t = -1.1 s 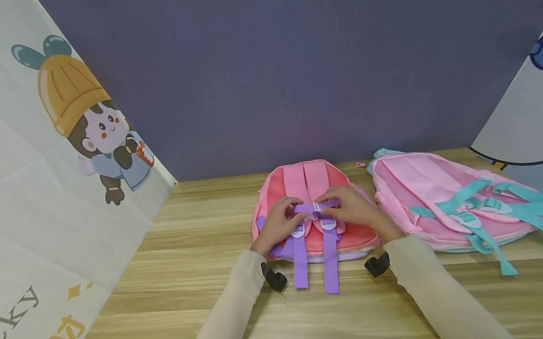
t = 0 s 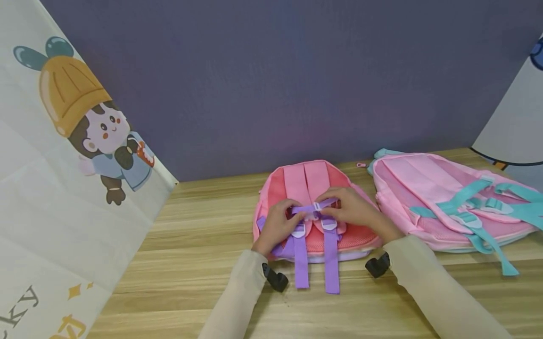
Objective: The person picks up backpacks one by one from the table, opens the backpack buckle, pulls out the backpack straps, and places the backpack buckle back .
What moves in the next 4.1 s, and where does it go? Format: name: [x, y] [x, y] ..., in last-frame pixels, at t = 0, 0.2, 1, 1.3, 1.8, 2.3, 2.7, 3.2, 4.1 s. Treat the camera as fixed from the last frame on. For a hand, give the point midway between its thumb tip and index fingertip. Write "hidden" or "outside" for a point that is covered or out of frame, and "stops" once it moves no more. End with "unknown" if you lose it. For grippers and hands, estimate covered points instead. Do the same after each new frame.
purple backpack chest strap with buckle: [313, 207] [313, 206] [313, 206] [312, 205] [315, 204] [329, 203] [334, 209] stops
right hand: [322, 208] [324, 207] [331, 203] [333, 200] [338, 198] [358, 191] [366, 203] [367, 204] [372, 190]

